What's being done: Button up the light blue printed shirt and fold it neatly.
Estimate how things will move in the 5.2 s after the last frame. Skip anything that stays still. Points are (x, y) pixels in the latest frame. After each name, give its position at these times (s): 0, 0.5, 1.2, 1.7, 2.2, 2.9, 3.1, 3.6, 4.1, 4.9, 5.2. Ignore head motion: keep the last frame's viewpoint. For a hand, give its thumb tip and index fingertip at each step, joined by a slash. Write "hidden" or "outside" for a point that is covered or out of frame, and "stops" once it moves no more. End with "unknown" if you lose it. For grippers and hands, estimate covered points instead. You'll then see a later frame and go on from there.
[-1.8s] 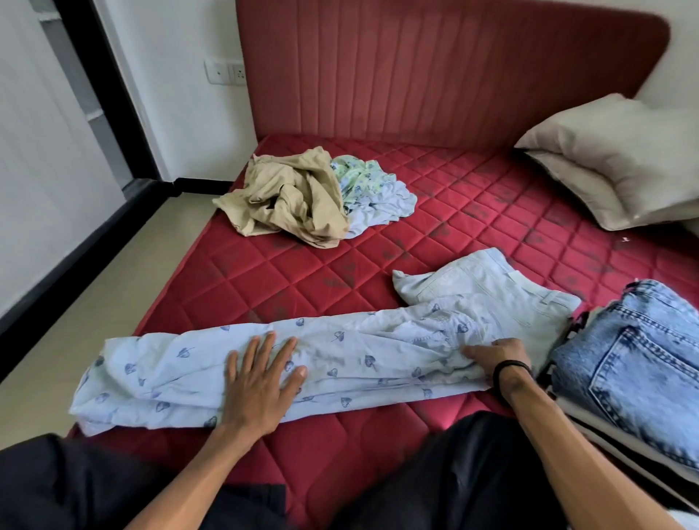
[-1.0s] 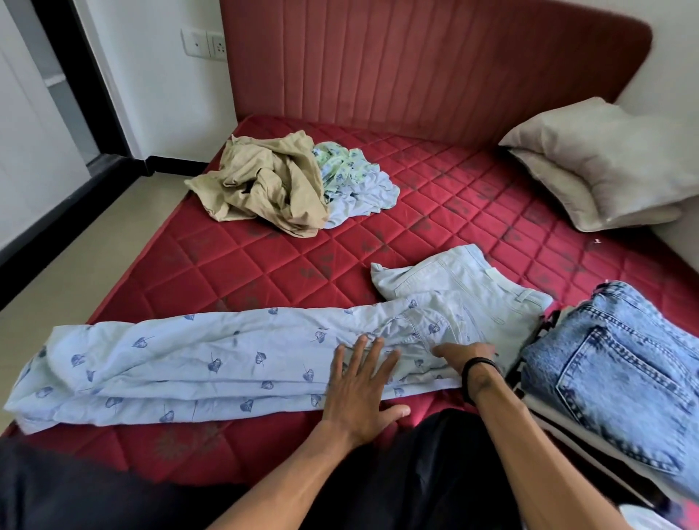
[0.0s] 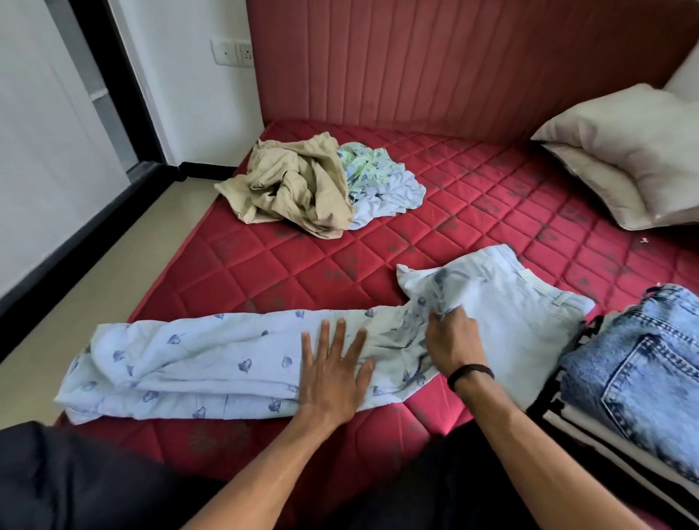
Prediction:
light blue printed shirt: (257, 364) (244, 362) (235, 364) (242, 364) (248, 367) (253, 366) (252, 365) (247, 366) (202, 368) (158, 352) (172, 361)
left hand: (369, 357)/(359, 328) (322, 322)/(332, 332) (293, 316)/(270, 320) (280, 315)/(273, 342) (280, 345)/(275, 357) (263, 320)/(279, 345) (289, 339)/(280, 333) (343, 349)/(338, 326) (242, 280)/(275, 303) (128, 330)/(121, 301) (155, 332)/(125, 318)
right hand: (438, 316)/(437, 315) (339, 385)/(318, 337) (299, 413)/(299, 352) (323, 338)/(324, 331) (330, 326)/(329, 323) (298, 343)/(294, 314) (308, 331)/(322, 296) (340, 340)/(366, 310) (297, 326)/(313, 291) (148, 388)/(163, 340) (190, 353)/(234, 329)

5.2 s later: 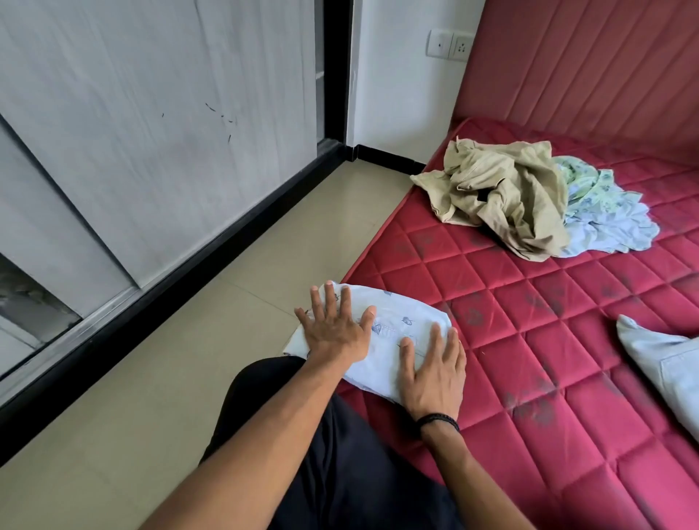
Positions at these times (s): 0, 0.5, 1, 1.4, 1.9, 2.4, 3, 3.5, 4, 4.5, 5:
light blue printed shirt: (379, 339) (411, 347) (496, 392) (499, 399) (502, 390) (498, 393) (498, 391) (496, 391) (497, 393) (492, 396) (504, 397)
left hand: (371, 308)/(343, 286) (352, 269)/(385, 300) (454, 354)/(424, 346) (461, 345)/(440, 353) (449, 324)/(434, 340) (448, 332)/(439, 348) (457, 338)/(454, 344) (462, 340)/(442, 362) (494, 411)/(474, 423) (455, 401)/(449, 410) (478, 367)/(465, 391)
right hand: (405, 340)/(435, 328) (427, 325)/(440, 324) (500, 474)/(509, 450) (533, 363)/(532, 369) (531, 336)/(536, 344) (535, 338)/(541, 348) (512, 341)/(513, 342) (513, 342)/(536, 356) (540, 381)/(547, 403) (539, 389)/(557, 415) (532, 373)/(532, 387)

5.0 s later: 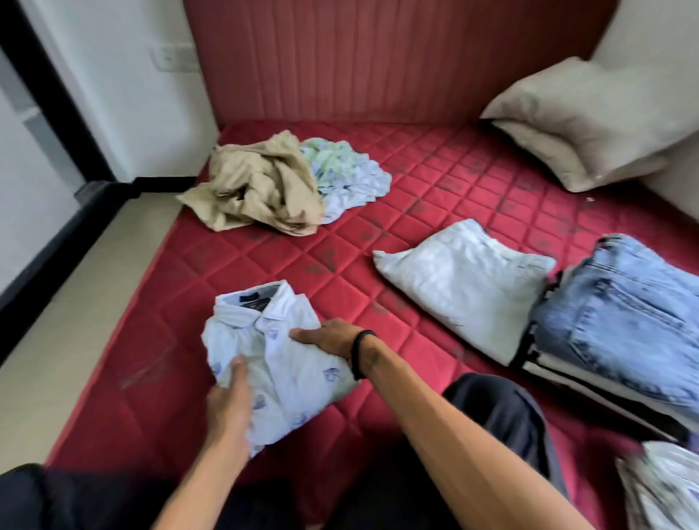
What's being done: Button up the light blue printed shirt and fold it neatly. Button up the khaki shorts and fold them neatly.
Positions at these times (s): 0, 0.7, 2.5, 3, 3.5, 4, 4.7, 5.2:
light blue printed shirt: (278, 366) (698, 393) hidden hidden hidden hidden hidden hidden
khaki pants: (260, 186) (260, 186) (260, 186) (254, 195) (269, 257) (301, 313) (273, 332) (225, 124)
left hand: (240, 356)/(248, 381) (616, 366)/(600, 369) unknown
right hand: (287, 335)/(305, 343) outside unknown

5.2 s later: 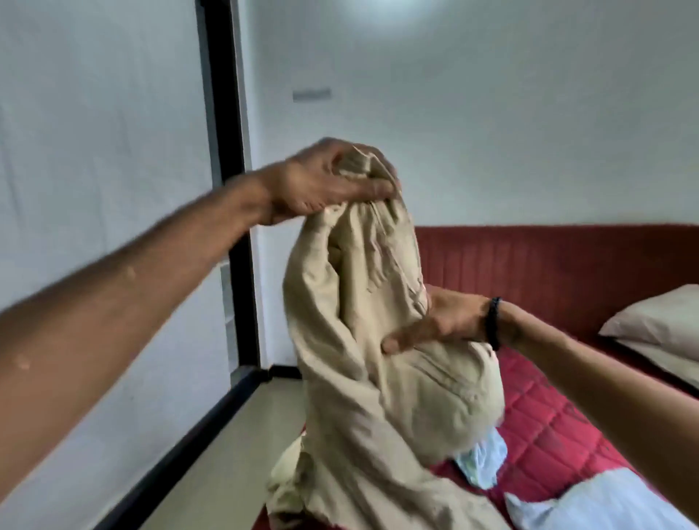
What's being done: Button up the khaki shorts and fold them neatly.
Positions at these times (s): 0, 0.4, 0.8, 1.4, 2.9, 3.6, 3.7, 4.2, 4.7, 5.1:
khaki pants: (382, 361) (381, 332) (392, 388) outside outside outside outside outside outside outside
left hand: (385, 194)/(389, 194) (257, 224)/(242, 207) (294, 289)/(271, 297) outside outside outside outside outside outside outside
right hand: (389, 355)/(377, 333) (521, 199)/(513, 203) (493, 305)/(492, 296) outside outside outside outside outside outside outside

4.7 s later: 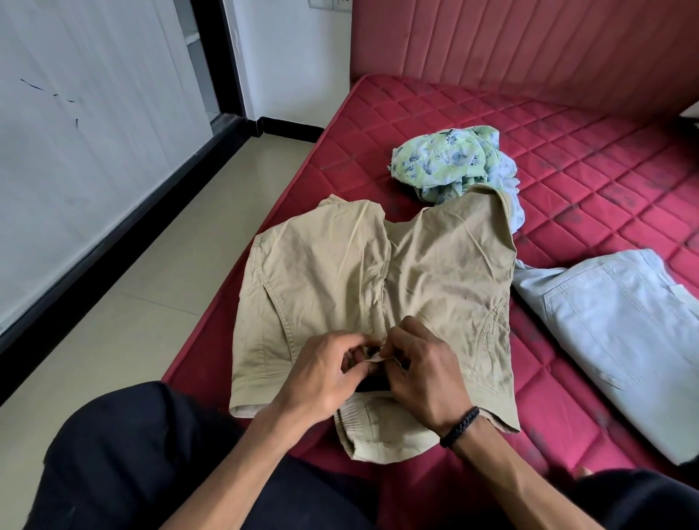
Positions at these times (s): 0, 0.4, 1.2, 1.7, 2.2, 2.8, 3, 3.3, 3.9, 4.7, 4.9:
khaki pants: (377, 306) (375, 307) (378, 308) (377, 310) (383, 307) (402, 315) (401, 315) (408, 316) (565, 13) hidden hidden
left hand: (376, 362)/(384, 340) (368, 328)/(375, 315) (379, 283)/(378, 275) (402, 322)/(382, 280) (260, 367)/(312, 328) (304, 287)/(306, 262) (317, 293)/(324, 279) (368, 251)/(377, 231) unknown
right hand: (393, 363)/(387, 359) (379, 353)/(380, 354) (377, 308)/(372, 310) (414, 416)/(391, 363) (494, 372)/(462, 358) (526, 357)/(502, 340) (491, 333)/(501, 338) (456, 234)/(445, 150) unknown

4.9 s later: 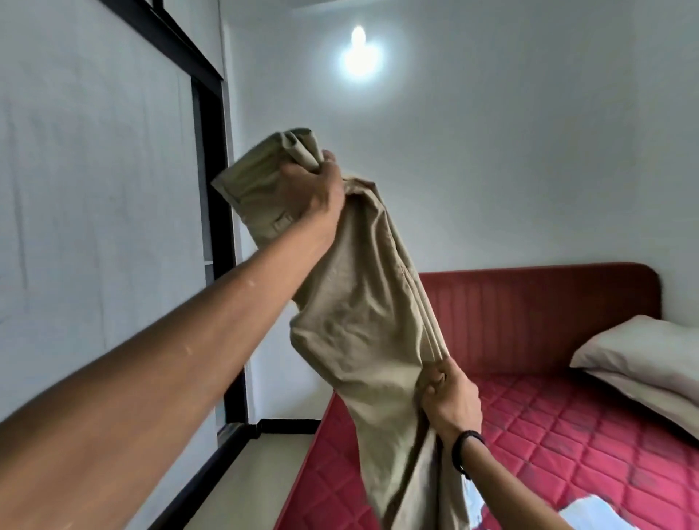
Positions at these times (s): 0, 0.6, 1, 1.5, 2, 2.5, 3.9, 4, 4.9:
khaki pants: (371, 333) (321, 341) (372, 358) outside outside outside outside outside outside
left hand: (323, 145)/(320, 165) (267, 134)/(254, 151) (211, 305)/(213, 305) outside outside outside outside outside outside
right hand: (430, 387)/(431, 380) (428, 453)/(421, 436) (542, 375)/(557, 372) outside (683, 522)/(652, 524) (671, 490)/(680, 490) outside outside (461, 528)/(462, 527)

